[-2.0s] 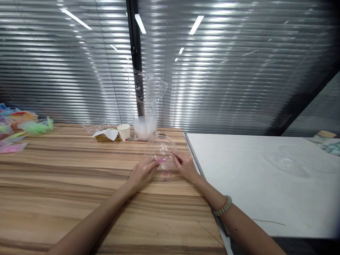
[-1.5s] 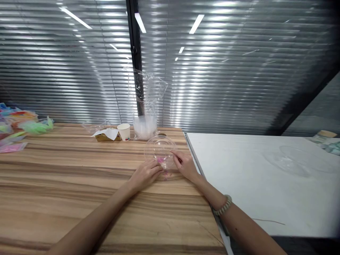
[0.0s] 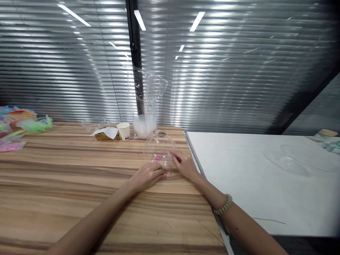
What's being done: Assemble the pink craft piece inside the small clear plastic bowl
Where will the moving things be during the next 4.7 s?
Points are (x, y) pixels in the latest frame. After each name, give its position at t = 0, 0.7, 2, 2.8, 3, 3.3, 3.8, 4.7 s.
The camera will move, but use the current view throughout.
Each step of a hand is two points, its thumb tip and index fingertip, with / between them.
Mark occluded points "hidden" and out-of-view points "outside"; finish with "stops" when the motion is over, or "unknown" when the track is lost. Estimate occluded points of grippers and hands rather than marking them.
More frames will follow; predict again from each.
left hand: (165, 175)/(165, 176) (166, 176)/(165, 176) (166, 176)/(165, 176) (165, 176)/(166, 176) (164, 176)/(166, 177) (163, 173)/(164, 175) (151, 157)/(151, 159) (161, 168)/(164, 166)

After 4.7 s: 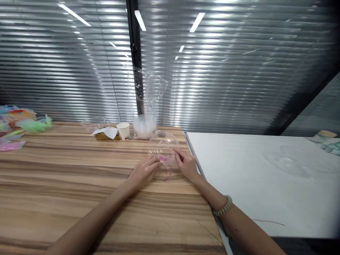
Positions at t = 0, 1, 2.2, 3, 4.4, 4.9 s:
left hand: (160, 168)/(163, 166) (165, 179)/(170, 178) (164, 174)/(166, 177) (164, 173)/(166, 175) stops

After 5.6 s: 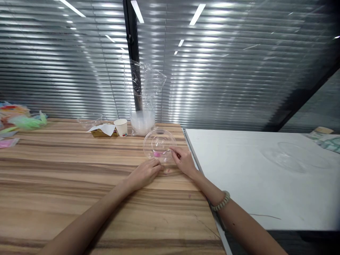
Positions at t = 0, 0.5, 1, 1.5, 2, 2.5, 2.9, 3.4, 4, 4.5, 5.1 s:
small clear plastic bowl: (159, 145) (160, 146) (160, 146) (160, 145) (159, 147) (157, 149) (156, 150) stops
left hand: (161, 169)/(164, 172) (160, 170)/(163, 172) (156, 167)/(163, 170) (155, 159)/(157, 160) (151, 154)/(150, 155) (152, 157)/(155, 159) (152, 162)/(160, 161) (152, 165)/(159, 163) (158, 166)/(160, 167) (160, 168)/(162, 166) (158, 167)/(163, 165)

